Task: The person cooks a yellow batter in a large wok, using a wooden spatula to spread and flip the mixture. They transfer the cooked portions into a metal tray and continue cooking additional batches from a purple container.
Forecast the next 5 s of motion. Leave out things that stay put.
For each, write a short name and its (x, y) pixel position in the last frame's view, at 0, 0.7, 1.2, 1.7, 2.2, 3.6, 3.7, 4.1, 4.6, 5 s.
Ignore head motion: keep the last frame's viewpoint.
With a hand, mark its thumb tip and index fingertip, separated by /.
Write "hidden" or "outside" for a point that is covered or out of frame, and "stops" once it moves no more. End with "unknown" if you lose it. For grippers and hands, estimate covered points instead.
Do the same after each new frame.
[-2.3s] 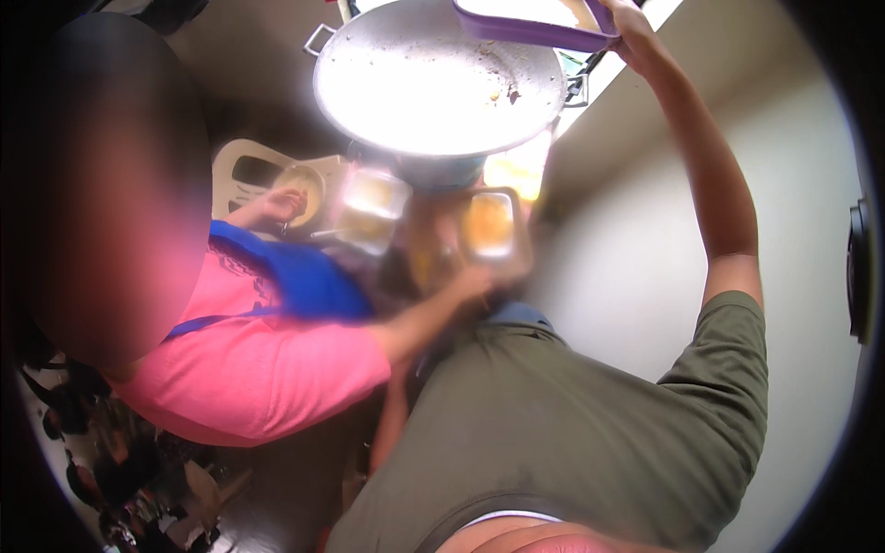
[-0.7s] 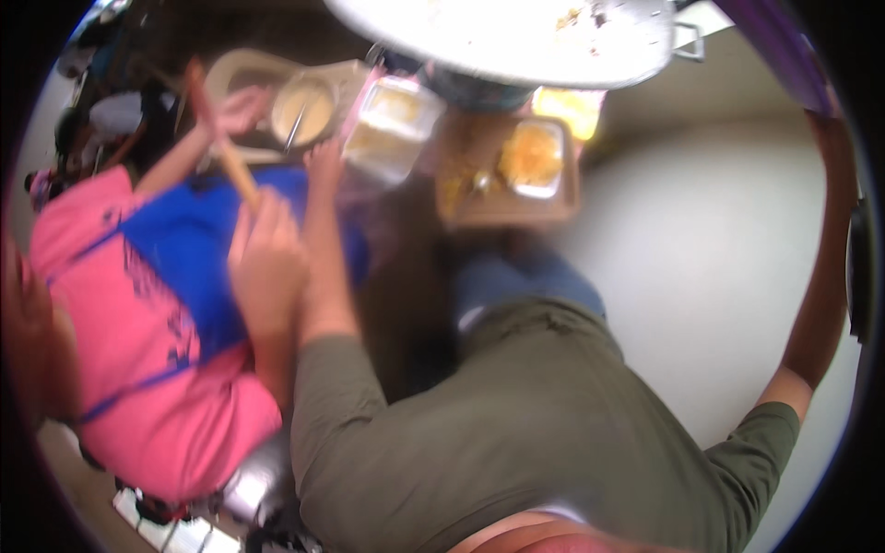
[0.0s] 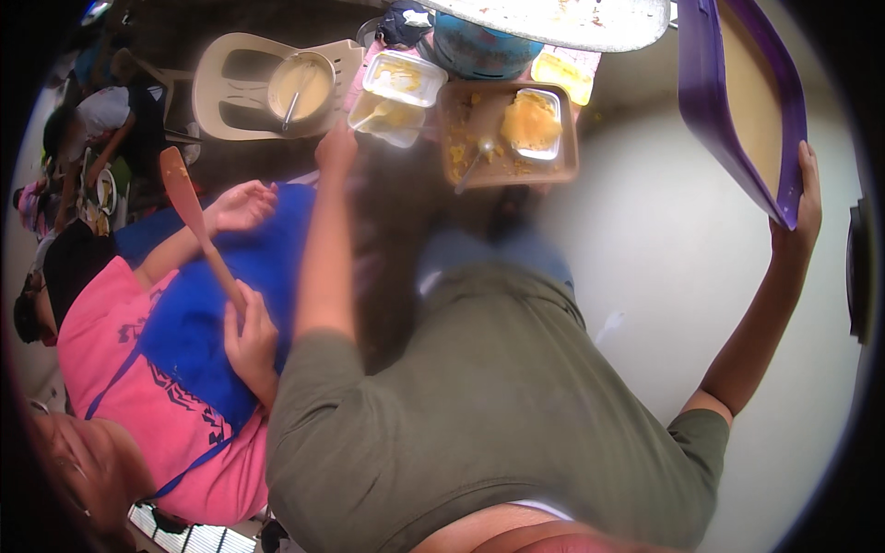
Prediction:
purple batter container: (744, 104) (756, 211) (736, 260) (741, 296) (721, 336) (719, 371) (722, 364) (725, 352) (726, 328) (723, 333)
yellow basting brush: (366, 119) (370, 132) (365, 163) (444, 241) hidden hidden (488, 38) (506, 15) (349, 172) (261, 315)
left hand: (353, 127)/(349, 126) (351, 147)/(346, 141) (340, 184)/(335, 181) (340, 328)/(326, 313) (447, 42)/(446, 37) (453, 49)/(421, 42) (449, 18)/(416, 8) outside (363, 65)/(359, 36) (247, 376)/(240, 362)
right hand: (801, 158)/(797, 139) (801, 277)/(789, 252) (774, 323)/(770, 296) (770, 360)/(767, 331) (738, 397)/(739, 373) (743, 426)/(741, 398) (746, 420)/(743, 393) (750, 407)/(747, 380) (751, 382)/(748, 360) (745, 388)/(739, 367)

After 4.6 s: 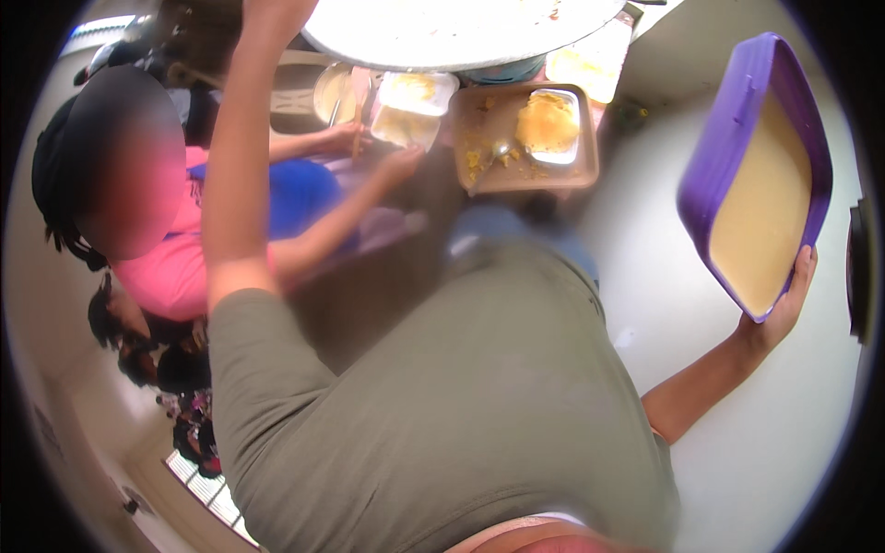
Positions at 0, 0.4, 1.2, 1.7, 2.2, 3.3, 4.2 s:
purple batter container: (755, 180) (740, 193) (640, 179) (726, 136) (797, 147) (778, 93) (784, 97)
yellow basting brush: (340, 29) (275, 126) (186, 77) outside outside outside outside
left hand: outside (253, 184)/(253, 179) (161, 141)/(158, 136) (160, 5)/outside outside outside outside
right hand: (807, 249)/(797, 228) (803, 262)/(789, 240) (768, 263)/(756, 232) (788, 239)/(771, 209) (796, 233)/(778, 203) (789, 211)/(773, 189) (791, 211)/(776, 192)

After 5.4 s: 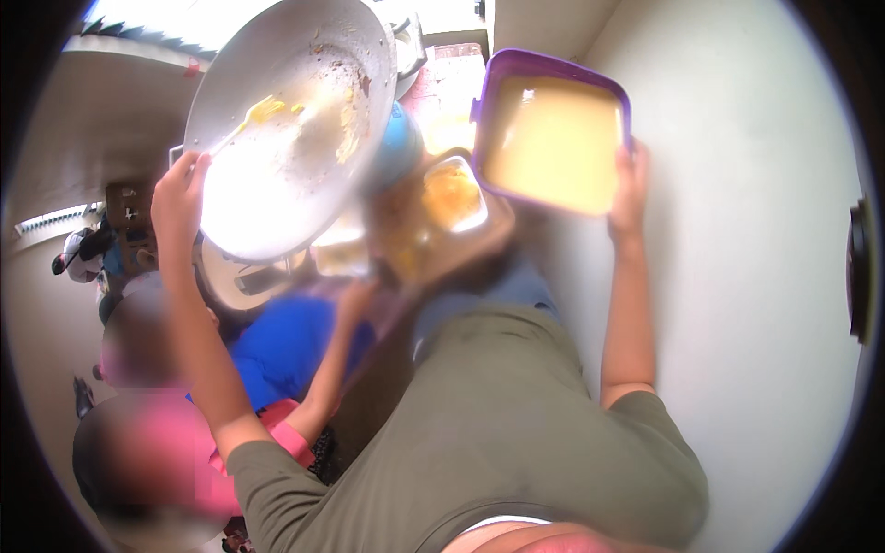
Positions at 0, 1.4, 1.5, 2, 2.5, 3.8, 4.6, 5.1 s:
purple batter container: (553, 134) (460, 65) (461, 66) (463, 72) (463, 72) hidden hidden hidden
yellow basting brush: (243, 126) (243, 134) (242, 125) (248, 136) (305, 105) (275, 96) (290, 85) (255, 82)
left hand: (206, 158)/(202, 162) (218, 177)/(211, 182) (225, 168)/(222, 170) (244, 201)/(250, 194) (329, 208)/(335, 188) (375, 305)/(358, 291) (397, 293)/(391, 289) (358, 279)/(353, 275)
right hand: (624, 147)/(619, 139) (502, 69)/(505, 68) (503, 68)/(507, 67) (506, 70)/(516, 67) (494, 131)/(475, 131) (300, 67)/(307, 66) (311, 52)/(313, 54) (263, 62)/(266, 63)

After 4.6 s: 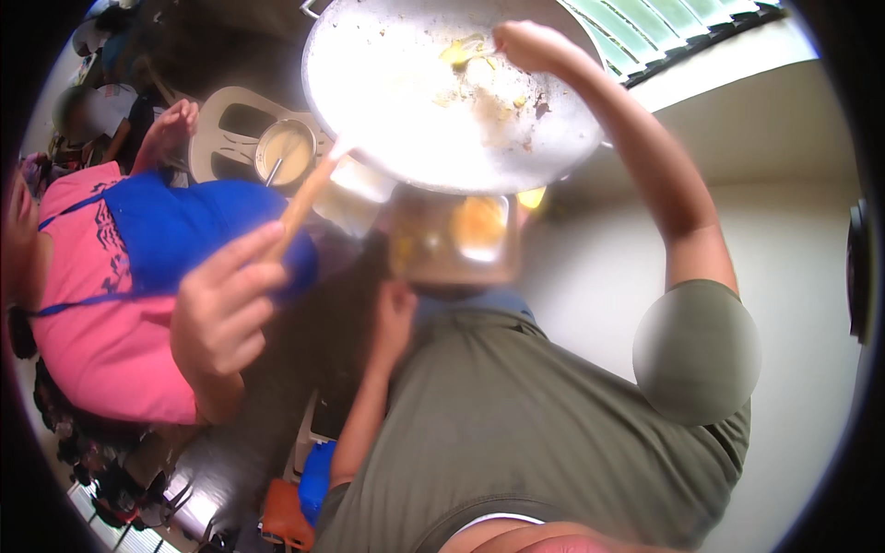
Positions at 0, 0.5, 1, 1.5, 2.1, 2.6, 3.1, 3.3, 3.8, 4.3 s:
yellow basting brush: (467, 53) (435, 14) (381, 63) (481, 27) (487, 34) (461, 67) (524, 79) (561, 90) (463, 201) (459, 233)
metal spoon: hidden hidden hidden hidden hidden hidden (399, 211) (399, 211) (399, 211) (423, 161)
left hand: (411, 297)/(405, 289) (375, 260)/(370, 252) (353, 260)/(350, 253) (361, 265)/(359, 260) (374, 269)/(371, 263) (370, 267)/(368, 261) (377, 293)/(382, 286) (429, 246)/(446, 236) (434, 244)/(444, 247) (412, 269)/(411, 273)
right hand: (515, 50)/(511, 50) (465, 9)/(462, 11) (416, 31)/(417, 30) outside (495, 0)/(490, 5) (491, 33)/(488, 32) (554, 28)/(552, 16) (571, 120)/(575, 99) (445, 247)/(450, 240) (399, 232)/(402, 238)

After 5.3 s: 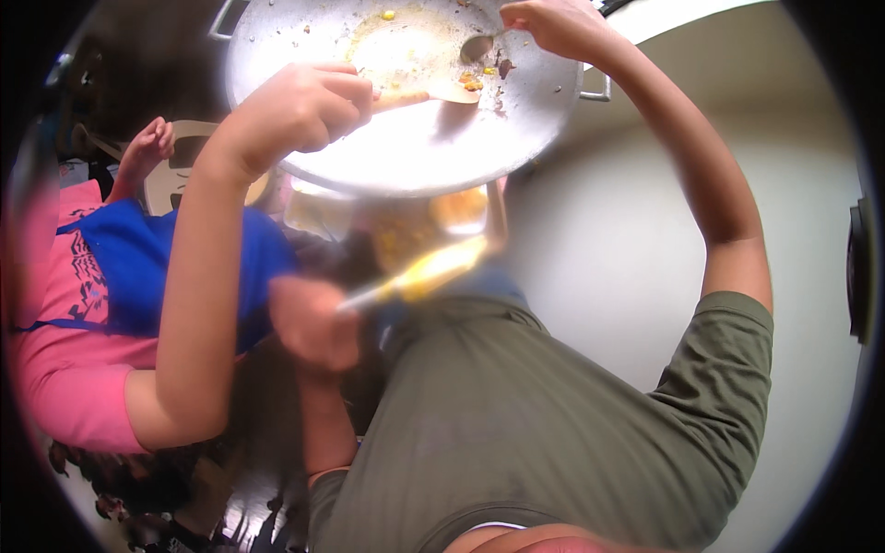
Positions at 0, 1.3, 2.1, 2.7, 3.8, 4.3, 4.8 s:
yellow basting brush: (411, 279) (319, 240) (285, 240) (291, 218) (300, 218) (305, 206) (322, 205)
metal spoon: (484, 44) (487, 58) (497, 54) (491, 56) (477, 96) (488, 71) (465, 111)
left hand: (351, 302)/(337, 298) (291, 287)/(288, 283) (283, 285)/(285, 280) (286, 268)/(289, 268) (300, 269)/(300, 277) (297, 259)/(296, 266) (303, 257)/(300, 262)
right hand: (523, 18)/(507, 20) (527, 37)/(516, 41) (529, 42)/(523, 44) (530, 39)/(524, 41) (521, 79)/(512, 82) (525, 70)/(513, 70) (514, 91)/(510, 95)

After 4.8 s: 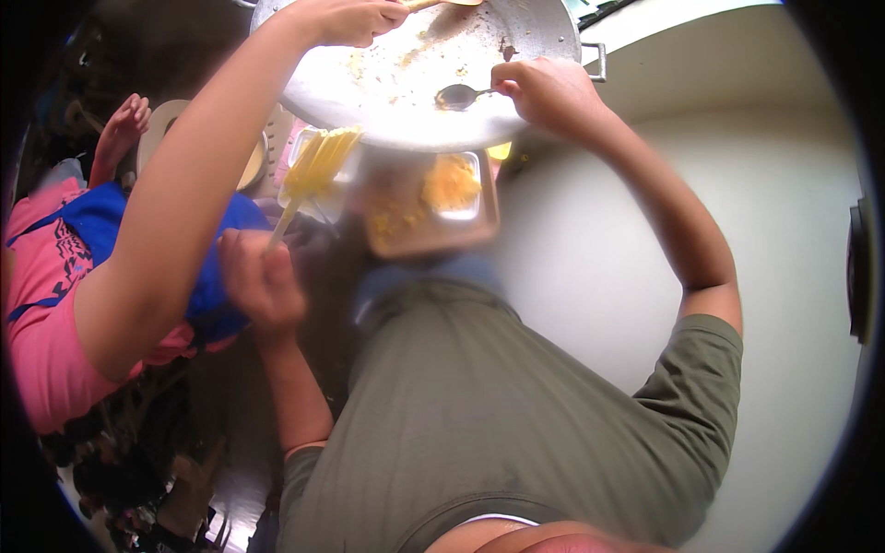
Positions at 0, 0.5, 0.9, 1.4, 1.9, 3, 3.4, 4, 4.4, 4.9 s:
yellow basting brush: (303, 187) (325, 201) (320, 200) (340, 179) (352, 193) (423, 214) (469, 200) (462, 186) (493, 169) (505, 174)
metal spoon: (463, 95) (500, 47) outside outside outside outside (503, 42) (489, 13) outside (469, 26)
left hand: (279, 242)/(277, 247) (283, 259)/(277, 262) (290, 262)/(287, 267) (316, 235)/(313, 245) (330, 240)/(326, 249) (385, 248)/(374, 259) (416, 221)/(401, 238) (401, 206)/(387, 223) (426, 187)/(409, 208) (443, 196)/(421, 213)
right hand: (517, 79)/(512, 83) (562, 46)/(547, 43) outside outside outside outside (530, 2)/(533, 7) outside outside (499, 7)/(510, 5)

